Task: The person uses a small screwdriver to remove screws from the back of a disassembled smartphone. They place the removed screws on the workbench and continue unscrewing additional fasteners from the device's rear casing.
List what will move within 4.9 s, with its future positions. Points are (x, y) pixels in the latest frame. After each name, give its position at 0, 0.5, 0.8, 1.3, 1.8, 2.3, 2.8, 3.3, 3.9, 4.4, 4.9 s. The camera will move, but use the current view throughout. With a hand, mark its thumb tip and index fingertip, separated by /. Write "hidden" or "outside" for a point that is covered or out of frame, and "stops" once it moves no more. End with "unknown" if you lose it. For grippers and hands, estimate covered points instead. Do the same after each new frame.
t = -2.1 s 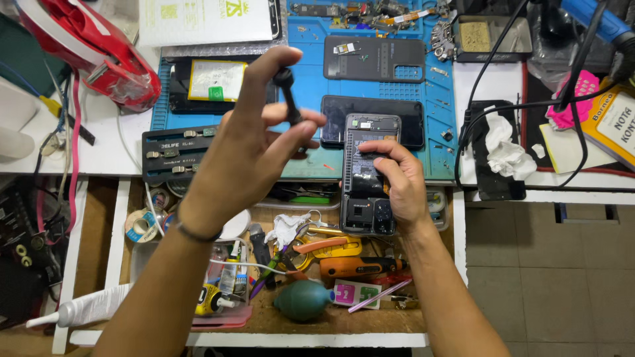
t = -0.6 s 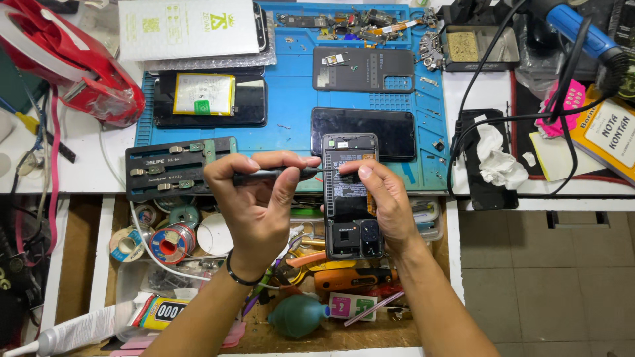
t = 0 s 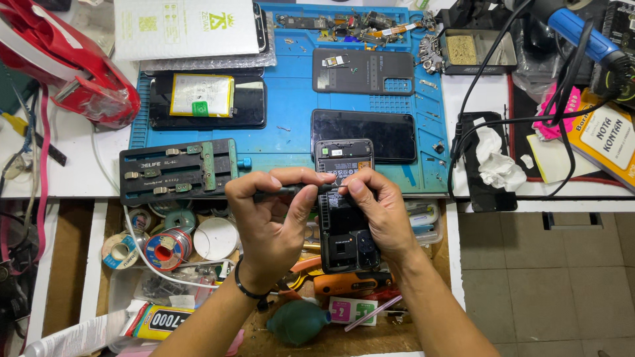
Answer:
black precision screwdriver: (293, 189) (300, 207) (299, 207) (330, 215) (330, 204) (335, 208) (261, 199) (210, 191) (266, 213) (265, 212) (282, 191)
opened smartphone with exposed black battery: (347, 205) (345, 212) (344, 213) (337, 213) (339, 211) (342, 207) (351, 201) (348, 205) (336, 216) (336, 217) (343, 206)
left hand: (311, 191)/(276, 190) (317, 210)/(286, 219) (312, 211)/(282, 215) (336, 204)/(345, 191) (311, 205)/(330, 191) (320, 194)/(338, 188) (271, 184)/(272, 193) (232, 209)/(219, 179) (281, 211)/(245, 217) (281, 209)/(248, 210) (299, 195)/(263, 191)
right hand: (351, 181)/(345, 194) (365, 177)/(351, 205) (363, 179)/(349, 209) (351, 189)/(356, 217) (344, 192)/(343, 208) (347, 189)/(338, 201) (362, 178)/(350, 194) (356, 188)/(348, 198) (346, 201)/(340, 218) (345, 202)/(336, 218) (350, 189)/(343, 201)

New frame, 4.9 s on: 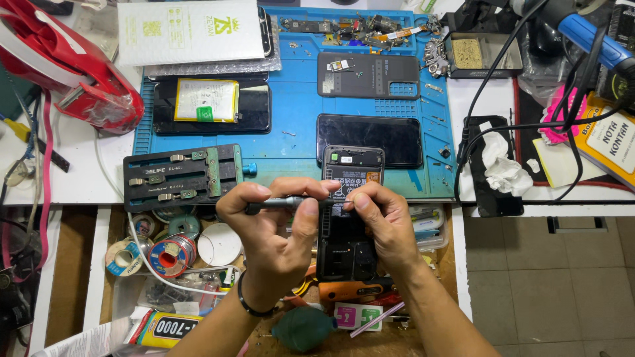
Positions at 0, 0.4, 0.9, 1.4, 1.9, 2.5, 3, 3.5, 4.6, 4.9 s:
black precision screwdriver: (291, 202) (296, 200) (297, 204) (252, 193) (294, 202) (297, 199) (293, 198) (289, 193) (313, 221) (329, 219)
opened smartphone with exposed black battery: (349, 213) (350, 213) (349, 215) (341, 219) (327, 234) (326, 236) (325, 237) (331, 236) (340, 225) (341, 225)
left hand: (308, 206)/(271, 203) (325, 207)/(284, 199) (327, 209)/(288, 196) (277, 194)/(221, 184) (317, 200)/(298, 200) (319, 196)/(298, 190) (317, 196)/(296, 186) (308, 191)/(276, 176) (329, 218)/(324, 201) (317, 211)/(338, 205)
right hand: (356, 196)/(349, 208) (360, 191)/(356, 208) (358, 194)/(356, 213) (347, 205)/(375, 141) (330, 225)/(328, 173) (329, 227)/(325, 172) (327, 228)/(322, 172) (331, 224)/(336, 162) (344, 200)/(335, 214) (345, 204)/(337, 218)

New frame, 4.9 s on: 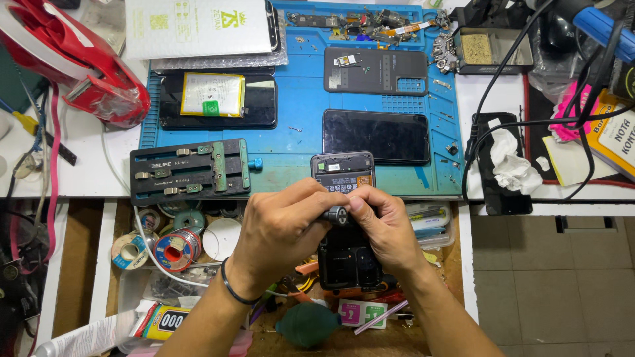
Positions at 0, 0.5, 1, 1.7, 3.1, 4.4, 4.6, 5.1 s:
black precision screwdriver: (336, 214) (342, 212) (345, 215) (294, 209) (293, 209) (319, 201) (319, 201) (312, 201)
opened smartphone with exposed black battery: (347, 220) (349, 218) (352, 216) (354, 214) (347, 221) (362, 206) stops
left hand: (324, 206)/(346, 200) (331, 209)/(348, 199) (335, 202)/(353, 198) (318, 188)/(310, 183) (295, 208)/(261, 220) (335, 211)/(310, 199) (335, 211)/(311, 196) (333, 211)/(298, 189)
right hand: (352, 200)/(344, 213) (350, 195)/(339, 201) (355, 197)/(345, 201) (358, 192)/(348, 200) (353, 200)/(347, 211) (377, 189)/(369, 198) (378, 190)/(367, 201) (384, 194)/(368, 185)

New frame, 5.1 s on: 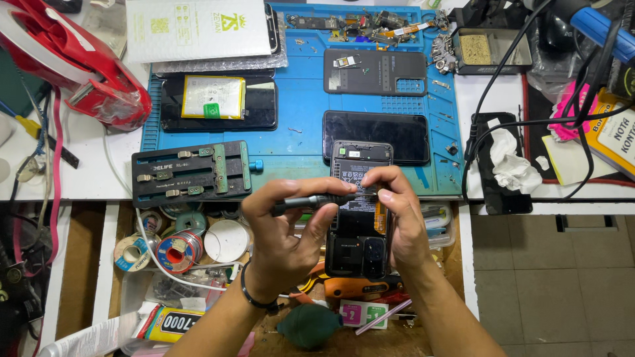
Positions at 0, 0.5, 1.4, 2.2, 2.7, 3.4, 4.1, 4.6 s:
black precision screwdriver: (313, 201) (304, 200) hidden hidden (345, 162) (344, 154) (349, 167) (345, 167)
opened smartphone with exposed black battery: (359, 209) (338, 224) (329, 231) (341, 235) (337, 237) (340, 233) (336, 236) (335, 236)
left hand: (333, 211)/(298, 189) (315, 206)/(292, 203) (328, 207)/(321, 207) (331, 192)/(357, 161) (371, 170)/(359, 123) (363, 159)/(355, 125) (379, 180)/(373, 134) (381, 182)/(365, 135)
right hand: (383, 194)/(367, 185) (344, 211)/(353, 158) (333, 223)/(337, 165) (334, 215)/(326, 173) (331, 217)/(323, 186) (336, 214)/(327, 165) (335, 214)/(345, 175) (334, 216)/(343, 175)

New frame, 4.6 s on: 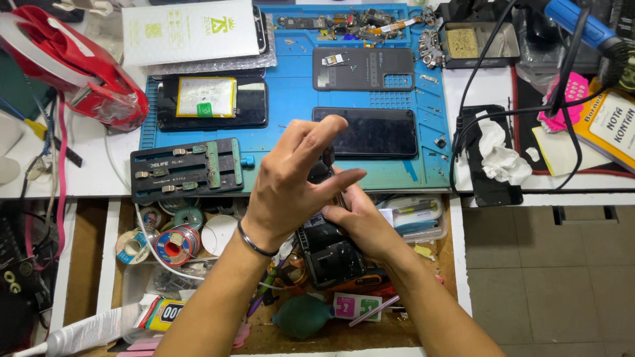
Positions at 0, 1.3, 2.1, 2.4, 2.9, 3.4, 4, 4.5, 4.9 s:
left hand: (362, 172)/(344, 125) (344, 165)/(347, 131) (341, 151)/(337, 122) (358, 162)/(337, 121) (334, 165)/(354, 136) (339, 153)/(334, 125) (345, 168)/(343, 134) (338, 155)/(340, 129) (341, 165)/(346, 129)
right hand: (324, 207)/(335, 168) (327, 205)/(331, 163) (326, 207)/(325, 161) (323, 207)/(314, 169) (326, 208)/(316, 173) (324, 210)/(322, 163) stops

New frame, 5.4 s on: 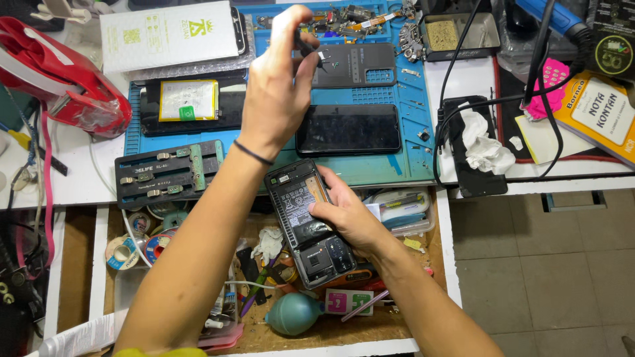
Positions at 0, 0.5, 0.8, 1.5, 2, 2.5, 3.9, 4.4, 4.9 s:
black precision screwdriver: (304, 46) (323, 36) (298, 63) (297, 74) (297, 83) (267, 179) (241, 193) (245, 195) (249, 192)
opened smartphone with exposed black battery: (310, 223) (311, 222) (310, 222) (310, 222) (314, 218) (321, 200) (314, 211) stops
left hand: (311, 54)/(310, 17) (325, 51)/(333, 17) (311, 70)/(302, 59) (293, 102)/(318, 75) (283, 93)/(311, 57) (272, 186)/(273, 141) (253, 205)/(210, 181) (258, 207)/(215, 182) (261, 202)/(225, 179)
right hand: (306, 206)/(300, 169) (307, 207)/(300, 168) (306, 206)/(298, 167) (308, 207)/(299, 167) (312, 203)/(303, 162) (329, 175)/(311, 170) (318, 185)/(313, 205) (317, 188)/(315, 210) (315, 190)/(313, 210)

